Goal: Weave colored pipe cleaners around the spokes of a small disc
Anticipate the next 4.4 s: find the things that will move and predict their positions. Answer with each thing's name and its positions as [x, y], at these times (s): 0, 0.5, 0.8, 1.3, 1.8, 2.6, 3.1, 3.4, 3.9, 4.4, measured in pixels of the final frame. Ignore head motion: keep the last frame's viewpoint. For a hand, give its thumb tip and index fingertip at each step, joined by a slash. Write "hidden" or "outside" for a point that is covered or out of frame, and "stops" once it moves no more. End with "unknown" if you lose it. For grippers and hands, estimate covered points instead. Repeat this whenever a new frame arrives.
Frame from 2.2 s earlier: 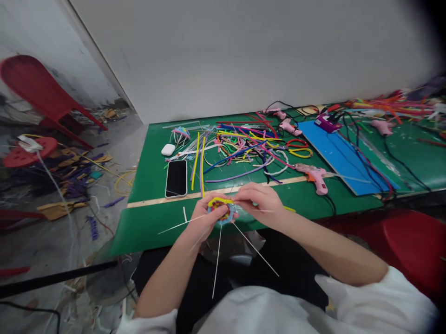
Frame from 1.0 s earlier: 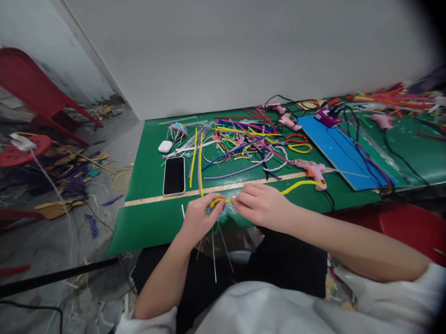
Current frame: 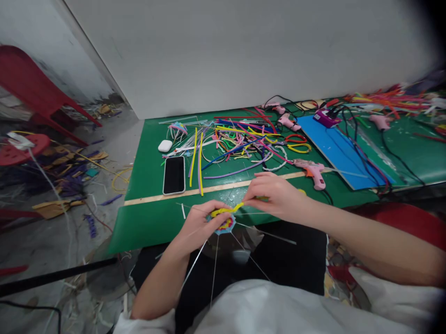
multicolored woven disc with white spokes: [224, 222] [231, 223] [220, 208] [223, 212] [234, 231] [210, 158] [217, 157] stops
yellow pipe cleaner: [259, 198] [256, 182] [268, 175] [276, 171] [247, 170] [254, 153] [244, 175] [241, 179] [266, 173] [247, 179]
left hand: [229, 213]/[230, 212] [236, 222]/[234, 227] [223, 204]/[224, 209] [227, 207]/[230, 206] [242, 229]/[245, 231] [212, 160]/[203, 150] [230, 181]/[238, 176] [231, 183]/[238, 183] [232, 183]/[230, 190] [232, 186]/[236, 183]
right hand: [246, 202]/[246, 205] [244, 196]/[243, 201] [237, 199]/[244, 204] [247, 188]/[248, 193] [235, 179]/[233, 184] [262, 154]/[255, 153] [241, 178]/[237, 180] [239, 182]/[239, 185] [240, 186]/[235, 189] [239, 182]/[239, 185]

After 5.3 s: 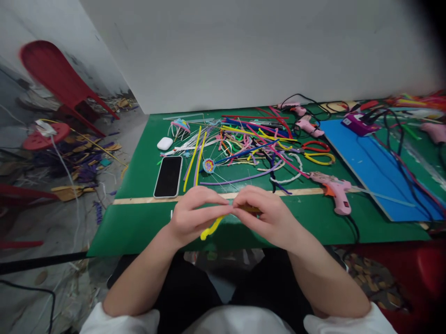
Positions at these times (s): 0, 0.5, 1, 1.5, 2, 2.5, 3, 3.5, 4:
yellow pipe cleaner: [226, 213] [228, 215] [231, 205] [229, 211] [230, 204] [228, 206] [226, 203] [227, 198] [226, 216]
left hand: [223, 213]/[233, 211] [228, 216]/[228, 214] [224, 210]/[226, 208] [222, 208]/[222, 206] [214, 199]/[213, 196] [219, 203]/[217, 201] [203, 197]/[205, 197] [201, 195]/[199, 194] [227, 216]/[233, 214]
right hand: [234, 211]/[233, 213] [235, 216]/[232, 218] [235, 205]/[230, 205] [232, 214]/[226, 214] [235, 206]/[231, 208] [230, 210]/[226, 213] [237, 208]/[233, 208] [244, 202]/[239, 205] [235, 214]/[228, 208]

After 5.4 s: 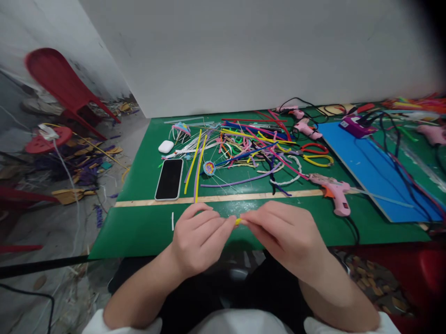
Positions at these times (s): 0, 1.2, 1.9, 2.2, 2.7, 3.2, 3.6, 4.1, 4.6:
yellow pipe cleaner: [238, 222] [239, 211] [236, 217] [235, 221] [346, 255] [330, 241] [323, 240] [314, 238] [317, 234]
left hand: [233, 226]/[240, 224] [225, 214]/[235, 210] [234, 224]/[241, 222] [233, 222]/[226, 221] [229, 220]/[240, 218] [230, 220]/[232, 220] [228, 208]/[227, 209] [230, 227]/[230, 222] [231, 213]/[226, 216]
right hand: [249, 223]/[244, 223] [252, 215]/[247, 216] [243, 216]/[240, 219] [243, 218]/[238, 224] [243, 218]/[240, 222] [242, 216]/[244, 222] [239, 208]/[235, 210] [240, 218]/[238, 220] [243, 212]/[244, 217]

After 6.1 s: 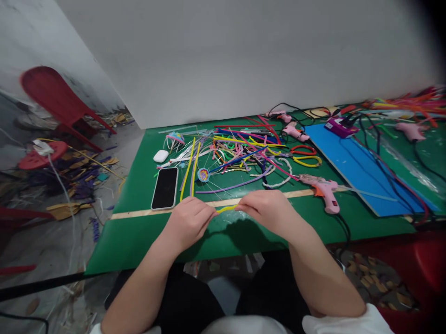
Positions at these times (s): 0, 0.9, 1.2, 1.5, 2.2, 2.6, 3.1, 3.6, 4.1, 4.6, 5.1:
multicolored woven disc with white spokes: [203, 174] [203, 174] [203, 174] [203, 174] [203, 174] [202, 174] [206, 168] [203, 195] [204, 199] [201, 194] [207, 217]
yellow pipe cleaner: [229, 209] [180, 185] [64, 77] [182, 136] [195, 165] stops
left hand: [214, 215]/[214, 215] [105, 204]/[113, 214] [95, 179]/[105, 179] [166, 178]/[172, 184] [179, 183]/[179, 195] [177, 182]/[180, 193] [170, 181]/[179, 174] [176, 201]/[182, 183] [183, 203]/[191, 186] [186, 194]/[195, 185] [190, 222]/[187, 198]
right hand: [238, 207]/[241, 211] [223, 183]/[218, 177] [214, 187]/[215, 172] [200, 193]/[205, 183] [204, 191]/[209, 189] [196, 179]/[201, 182] [210, 160]/[208, 168] [202, 178]/[201, 187] [208, 192]/[205, 187] [206, 190]/[204, 183] [221, 202]/[218, 203]

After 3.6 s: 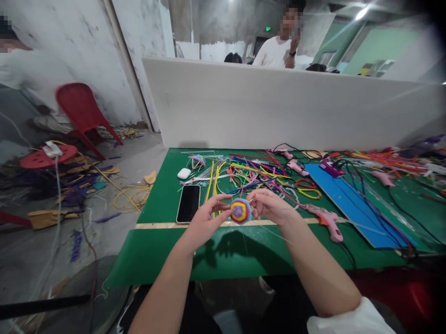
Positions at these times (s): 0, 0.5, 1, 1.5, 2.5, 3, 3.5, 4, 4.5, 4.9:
multicolored woven disc with white spokes: [240, 211] [240, 215] [237, 210] [247, 230] [233, 201] [237, 206] [251, 213] [253, 213] [265, 218] [254, 231]
left hand: [232, 212]/[231, 198] [238, 214]/[239, 201] [237, 207]/[239, 201] [241, 231]/[242, 210] [232, 206]/[223, 190] [237, 213]/[227, 194] [245, 228]/[260, 228] [247, 240]/[259, 239] [244, 217]/[247, 207] [262, 227]/[262, 220]
right hand: [254, 195]/[248, 203] [256, 207]/[249, 203] [252, 206]/[249, 200] [273, 215]/[262, 217] unknown

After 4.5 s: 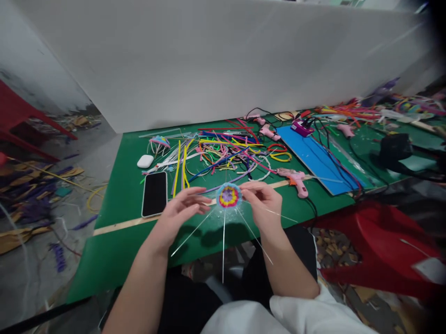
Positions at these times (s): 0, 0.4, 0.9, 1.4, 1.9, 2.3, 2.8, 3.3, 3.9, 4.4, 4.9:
multicolored woven disc with white spokes: [229, 196] [217, 211] [218, 218] [215, 215] [216, 214] [214, 212] [216, 212] [220, 212] [208, 206] [199, 193] [197, 192]
left hand: [197, 203]/[202, 191] [219, 208]/[222, 200] [217, 215]/[222, 204] [215, 210]/[219, 202] [215, 210]/[219, 201] [213, 209]/[216, 198] [214, 210]/[216, 198] [193, 249]/[207, 201] [215, 199]/[216, 197] [204, 187]/[202, 188] [202, 186]/[201, 188]
right hand: [242, 190]/[243, 191] [228, 202]/[228, 201] [225, 214]/[229, 216] [227, 222]/[229, 219] [226, 218]/[231, 222] [226, 218]/[229, 222] [224, 214]/[230, 217] [227, 209]/[232, 211] [216, 201]/[219, 204] [220, 139]/[217, 140] [211, 137]/[208, 136]

